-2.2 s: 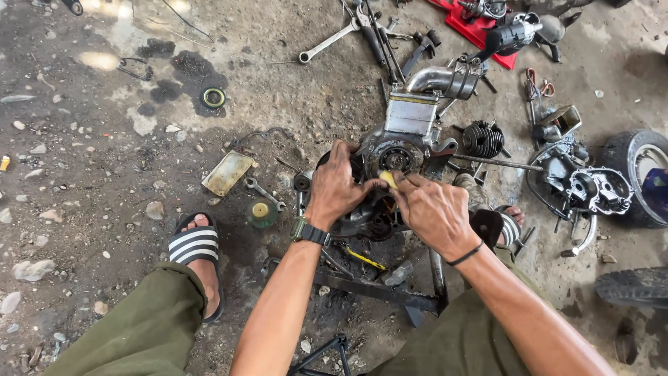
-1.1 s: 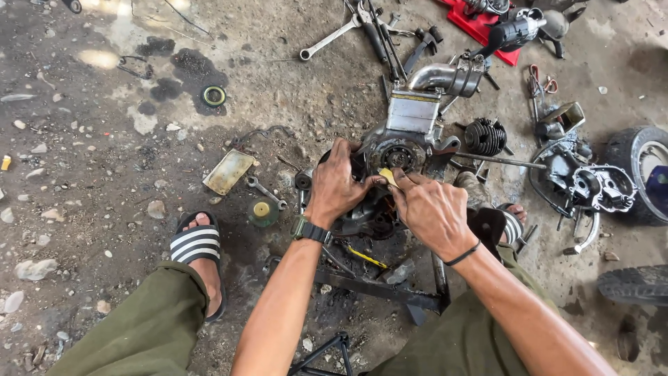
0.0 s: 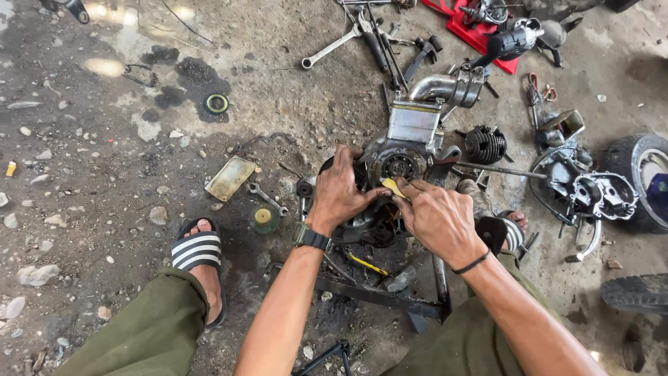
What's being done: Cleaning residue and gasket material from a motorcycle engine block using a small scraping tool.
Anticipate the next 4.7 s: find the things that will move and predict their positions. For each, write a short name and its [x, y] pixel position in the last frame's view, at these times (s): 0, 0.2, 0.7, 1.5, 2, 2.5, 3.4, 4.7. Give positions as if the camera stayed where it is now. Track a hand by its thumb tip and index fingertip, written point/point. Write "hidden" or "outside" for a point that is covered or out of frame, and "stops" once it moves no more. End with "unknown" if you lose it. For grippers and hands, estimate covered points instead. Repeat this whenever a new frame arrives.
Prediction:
yellow utility knife scraper: [394, 188] [393, 184] [392, 186] [392, 183] [391, 187] [393, 187] [403, 181] [351, 217]
engine block with chrome intake pipe: [398, 167] [397, 164] [397, 165] [396, 165] [397, 166] [399, 168] [398, 168] [414, 177]
left hand: [389, 188]/[360, 154] [388, 185]/[359, 152] [387, 185]/[359, 153] [387, 184]/[360, 154] [388, 186]/[360, 154] [388, 187]/[360, 155] [389, 194]/[363, 154] [352, 196]/[359, 194]
right hand: [398, 195]/[400, 190] [399, 193]/[401, 186] [397, 194]/[400, 190] [400, 193]/[401, 188] [402, 199]/[404, 193] [403, 193]/[404, 191] [411, 192]/[411, 181] [405, 218]/[402, 188]

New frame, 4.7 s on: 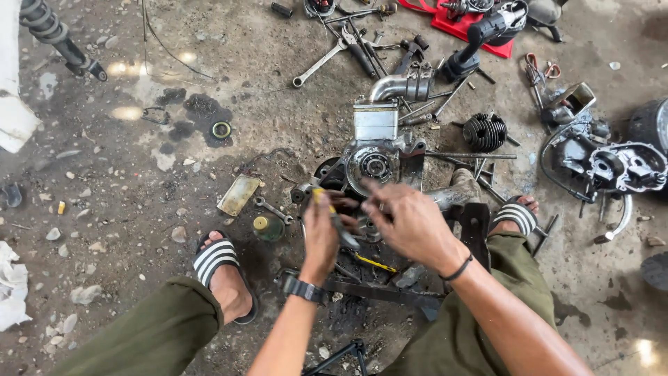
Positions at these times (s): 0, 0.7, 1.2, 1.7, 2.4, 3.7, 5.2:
yellow utility knife scraper: [330, 212] [306, 193] [304, 193] [303, 190] [306, 188] [286, 186] [426, 193]
left hand: [325, 192]/[339, 191] [312, 190]/[315, 190] [309, 190]/[314, 188] [310, 188]/[313, 187] [314, 186]/[313, 182] [290, 180]/[300, 183] [372, 173]/[343, 141]
right hand: [368, 204]/[369, 179] [355, 196]/[361, 187] [369, 197]/[371, 200] [383, 192]/[372, 196] [376, 238]/[381, 194] [353, 256]/[364, 233] [425, 201]/[431, 190]

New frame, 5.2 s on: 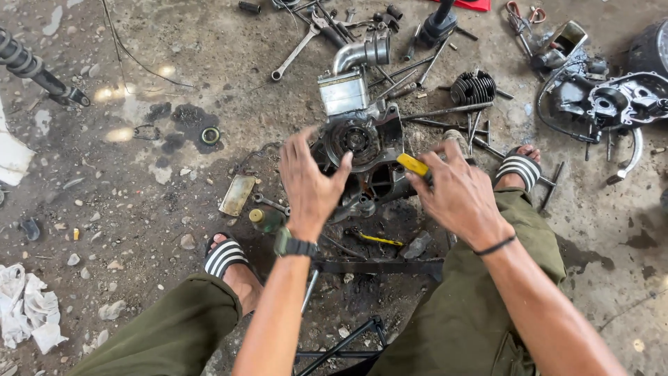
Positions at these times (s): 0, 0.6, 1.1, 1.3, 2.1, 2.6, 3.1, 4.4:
yellow utility knife scraper: [414, 166] [398, 153] [395, 150] [395, 149] [395, 150] [396, 148] stops
left hand: [355, 153]/[323, 127] [377, 157]/[311, 88] [381, 146]/[319, 102] [380, 146]/[320, 108] [379, 144]/[326, 112] [385, 141]/[327, 112] [388, 142]/[329, 110] [386, 143]/[333, 113]
right hand: [413, 174]/[420, 162] [394, 153]/[414, 148] [391, 150]/[398, 140] [389, 147]/[393, 137] [398, 155]/[397, 140] [399, 150]/[401, 144] stops

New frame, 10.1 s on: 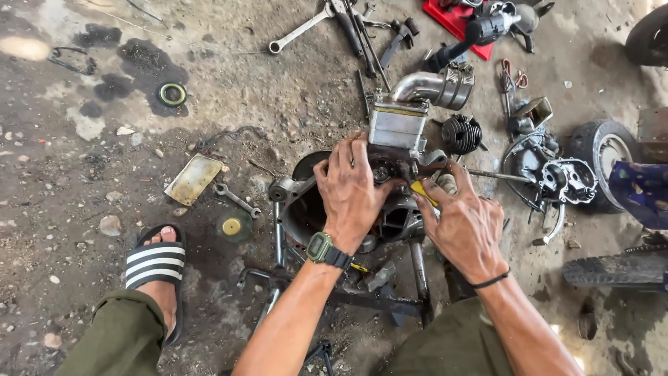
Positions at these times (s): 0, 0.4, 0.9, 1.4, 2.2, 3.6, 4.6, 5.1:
yellow utility knife scraper: [421, 189] [420, 192] [420, 191] [422, 186] [466, 221] [477, 218] [397, 188] [384, 184]
engine block with chrome intake pipe: [383, 173] [382, 177] [383, 176] [384, 172] [394, 170] [386, 156] [377, 160] [372, 161]
left hand: [401, 182]/[364, 142] [407, 186]/[365, 138] [404, 185]/[364, 138] [408, 183]/[364, 141] [411, 177]/[383, 142] [353, 176]/[325, 147] [366, 198]/[325, 141] [361, 200]/[328, 142]
right hand: [420, 192]/[423, 182] [419, 194]/[424, 183] [420, 195]/[425, 184] [424, 198]/[426, 187] [462, 227]/[470, 191] [473, 229]/[468, 202] [402, 195]/[408, 185] [393, 196]/[398, 191]

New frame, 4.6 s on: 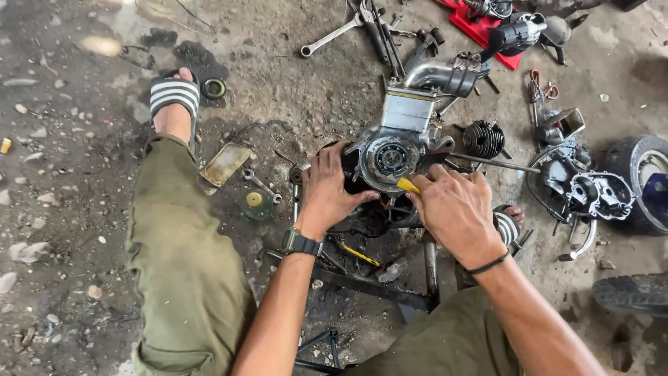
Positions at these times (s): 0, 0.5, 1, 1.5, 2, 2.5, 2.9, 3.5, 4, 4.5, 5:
yellow utility knife scraper: [408, 185] [397, 182] [398, 176] [393, 175] stops
left hand: [380, 194]/[345, 141] [375, 197]/[348, 142] [369, 190]/[354, 141] [370, 186]/[354, 145] stops
right hand: [412, 191]/[419, 184] [405, 193]/[410, 189] [398, 182]/[407, 178] [393, 180]/[403, 183] [395, 185]/[402, 186] stops

